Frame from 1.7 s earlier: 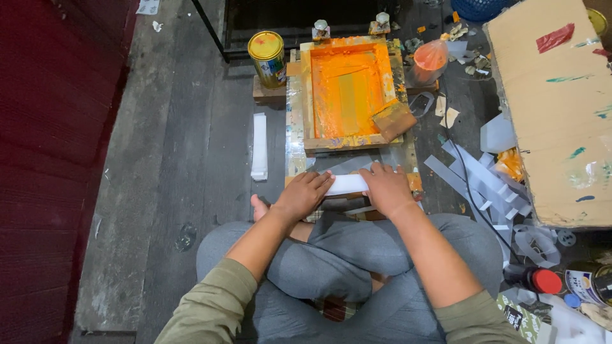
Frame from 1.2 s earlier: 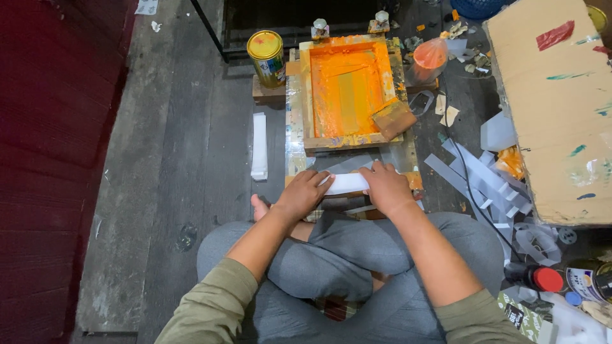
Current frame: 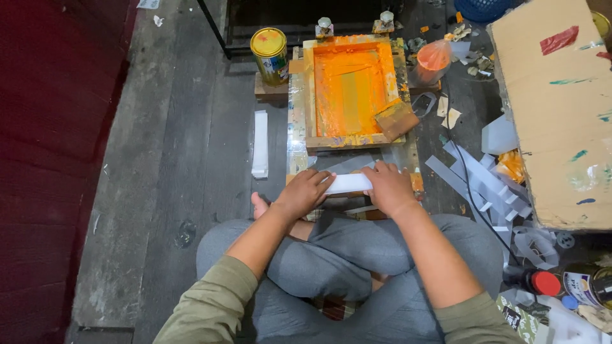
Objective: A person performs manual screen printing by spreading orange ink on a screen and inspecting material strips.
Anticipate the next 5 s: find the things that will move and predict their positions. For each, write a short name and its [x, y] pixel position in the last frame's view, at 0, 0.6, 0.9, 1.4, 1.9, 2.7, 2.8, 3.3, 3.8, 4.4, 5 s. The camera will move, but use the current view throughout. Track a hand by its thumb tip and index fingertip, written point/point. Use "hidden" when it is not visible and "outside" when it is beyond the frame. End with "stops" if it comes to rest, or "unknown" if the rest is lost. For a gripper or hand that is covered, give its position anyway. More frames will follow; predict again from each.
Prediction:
translucent white strip: hidden hidden [343, 177] [337, 150] [336, 141] [370, 159] [371, 160] [367, 158] [350, 154] [327, 149] [312, 146]
left hand: [326, 193]/[333, 177] [332, 191]/[336, 175] [328, 179]/[331, 169] [299, 159]/[297, 152] [288, 150]/[287, 152] [331, 175]/[324, 175] [330, 175]/[324, 176] [324, 169]/[317, 172] [304, 153]/[301, 157] [283, 144]/[283, 151] [267, 141]/[270, 145]
right hand: [370, 191]/[364, 173] [353, 192]/[349, 171] [364, 180]/[356, 171] [367, 147]/[370, 148] [367, 145]/[365, 143] [326, 163]/[323, 158] [327, 163]/[323, 158] [332, 158]/[328, 154] [342, 148]/[338, 144] [343, 147]/[341, 141] [345, 146]/[342, 139]

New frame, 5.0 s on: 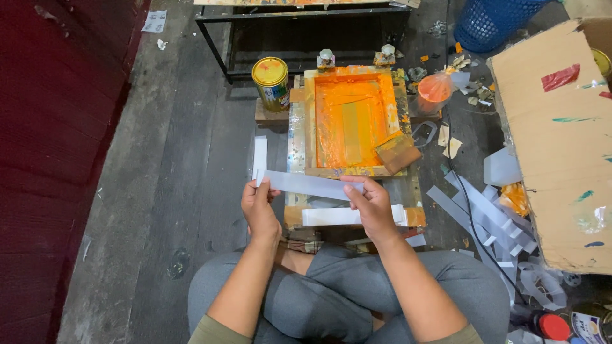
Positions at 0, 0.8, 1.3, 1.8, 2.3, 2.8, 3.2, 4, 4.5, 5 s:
translucent white strip: [312, 185] [305, 177] [290, 199] [297, 205] [298, 203] [323, 198] [337, 191] [334, 181] [339, 185] [348, 190]
left hand: [265, 178]/[268, 182] [260, 178]/[278, 163] [314, 199]/[320, 176] [327, 211]/[323, 204] [330, 203]/[322, 204] [326, 188]/[332, 189] [304, 186]/[314, 182] [292, 183]/[292, 178] [298, 184]/[297, 180] [314, 194]/[310, 188]
right hand: [346, 187]/[342, 178] [355, 183]/[348, 174] [329, 204]/[325, 191] [321, 220]/[316, 199] [333, 210]/[325, 184] [370, 199]/[353, 176] [384, 193]/[372, 171] [366, 182]/[370, 159] [337, 197]/[344, 180] [329, 205]/[332, 194]

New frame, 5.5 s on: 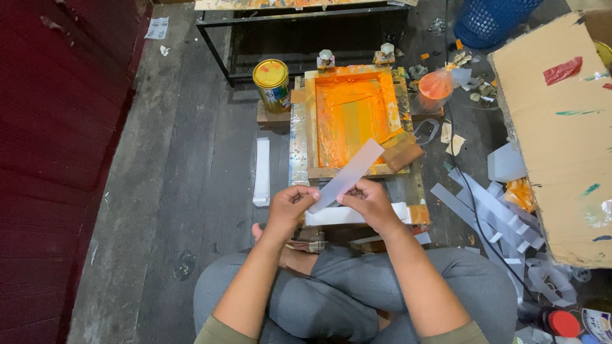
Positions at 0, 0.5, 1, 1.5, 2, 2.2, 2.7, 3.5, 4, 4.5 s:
translucent white strip: [346, 176] [331, 169] [330, 173] [333, 187] [339, 195] [339, 199] [336, 202] [343, 160] [347, 157] [348, 161]
wooden printing screen with orange ink: [352, 120] [352, 120] [352, 120] [352, 120] [352, 120] [356, 119] [364, 106] [357, 92] [350, 94] [351, 99]
wooden squeegee: [401, 151] [401, 151] [401, 151] [401, 151] [409, 138] [412, 132] [421, 118] [416, 93] [409, 94] [407, 100]
left hand: [320, 196]/[318, 192] [335, 211]/[334, 206] [335, 212]/[332, 206] [324, 206]/[328, 194] [326, 212]/[330, 198] [325, 217]/[332, 202] [324, 215]/[333, 197] [354, 192]/[347, 181] [359, 198]/[349, 170] [359, 198]/[352, 174]
right hand: [335, 199]/[337, 197] [345, 191]/[345, 189] [344, 193]/[343, 190] [372, 183]/[370, 141] [380, 184]/[373, 134] [381, 178]/[372, 134] [387, 154]/[381, 132] [380, 129]/[378, 114] [379, 131]/[377, 118] [377, 139]/[379, 121]

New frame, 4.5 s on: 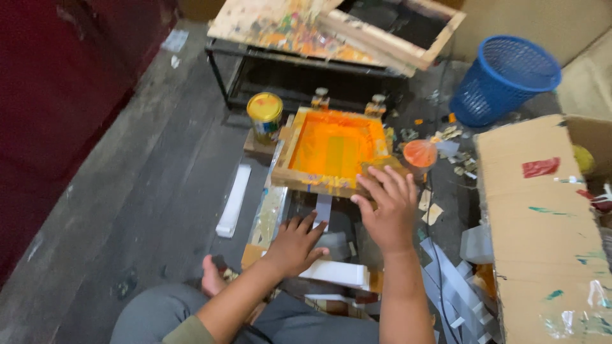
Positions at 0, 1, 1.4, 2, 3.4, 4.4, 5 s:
wooden printing screen with orange ink: [335, 150] [335, 173] [334, 179] [331, 170] stops
wooden squeegee: [382, 166] [370, 220] [365, 214] [322, 155] [323, 169] [319, 215] [312, 213]
left hand: [326, 250]/[324, 224] [269, 252]/[263, 232] [283, 225]/[277, 204] [295, 224]/[284, 190] [294, 248]/[288, 215] [292, 255]/[288, 221] [292, 253]/[288, 219]
right hand: [353, 196]/[357, 178] [357, 233]/[365, 198] [354, 223]/[365, 196] [343, 170]/[332, 151] [345, 173]/[345, 174] [329, 220]/[330, 205] [330, 221]/[334, 211]

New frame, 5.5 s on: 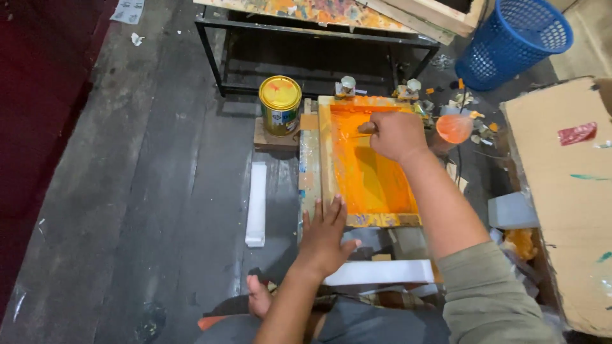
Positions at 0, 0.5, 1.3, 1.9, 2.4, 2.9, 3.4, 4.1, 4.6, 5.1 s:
wooden squeegee: [371, 128] [367, 144] [372, 209] [363, 146] [362, 155] [375, 200] [376, 147] [362, 150] [371, 187] [370, 190]
left hand: [359, 241]/[343, 205] [358, 242]/[344, 204] [357, 257]/[345, 218] [357, 243]/[348, 213] [360, 249]/[350, 211] [357, 256]/[349, 222] [357, 246]/[353, 215] [357, 235]/[353, 212] [355, 238]/[353, 215] [354, 244]/[351, 217]
right hand: [379, 135]/[379, 131] [372, 147]/[369, 143] [377, 221]/[370, 193] [362, 154]/[361, 140] [363, 166]/[360, 147] [385, 202]/[372, 196] [383, 156]/[371, 145] [365, 163]/[361, 145] [379, 195]/[366, 189] [380, 201]/[368, 195]

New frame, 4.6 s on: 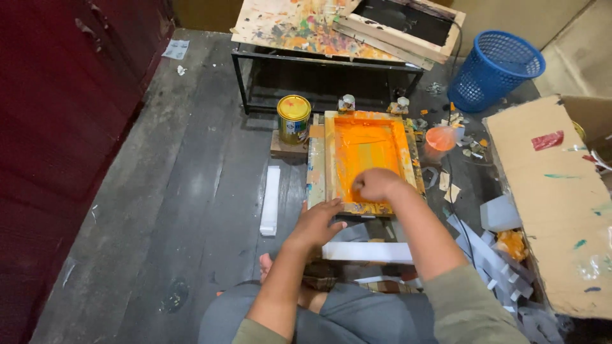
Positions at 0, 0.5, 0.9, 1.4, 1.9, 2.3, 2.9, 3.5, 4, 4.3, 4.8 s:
wooden squeegee: [360, 186] [359, 188] [358, 149] [356, 157] [359, 200] [358, 197] [354, 155] [359, 159] [360, 200] [360, 187] [354, 154]
left hand: [343, 224]/[343, 207] [342, 229]/[341, 209] [345, 221]/[340, 204] [346, 220]/[342, 202] [342, 229]/[342, 207] [344, 226]/[341, 205] [347, 219]/[342, 200] [347, 226]/[343, 200] [345, 232]/[340, 205] [345, 229]/[338, 203] [348, 219]/[337, 193]
right hand: [366, 192]/[356, 189] [367, 197]/[357, 193] [364, 156]/[357, 150] [360, 162]/[354, 152] [365, 208]/[354, 204] [363, 206]/[356, 199] [357, 154]/[358, 154] [361, 160]/[360, 160] [366, 207]/[362, 204] [368, 193]/[358, 188] [356, 156]/[354, 151]

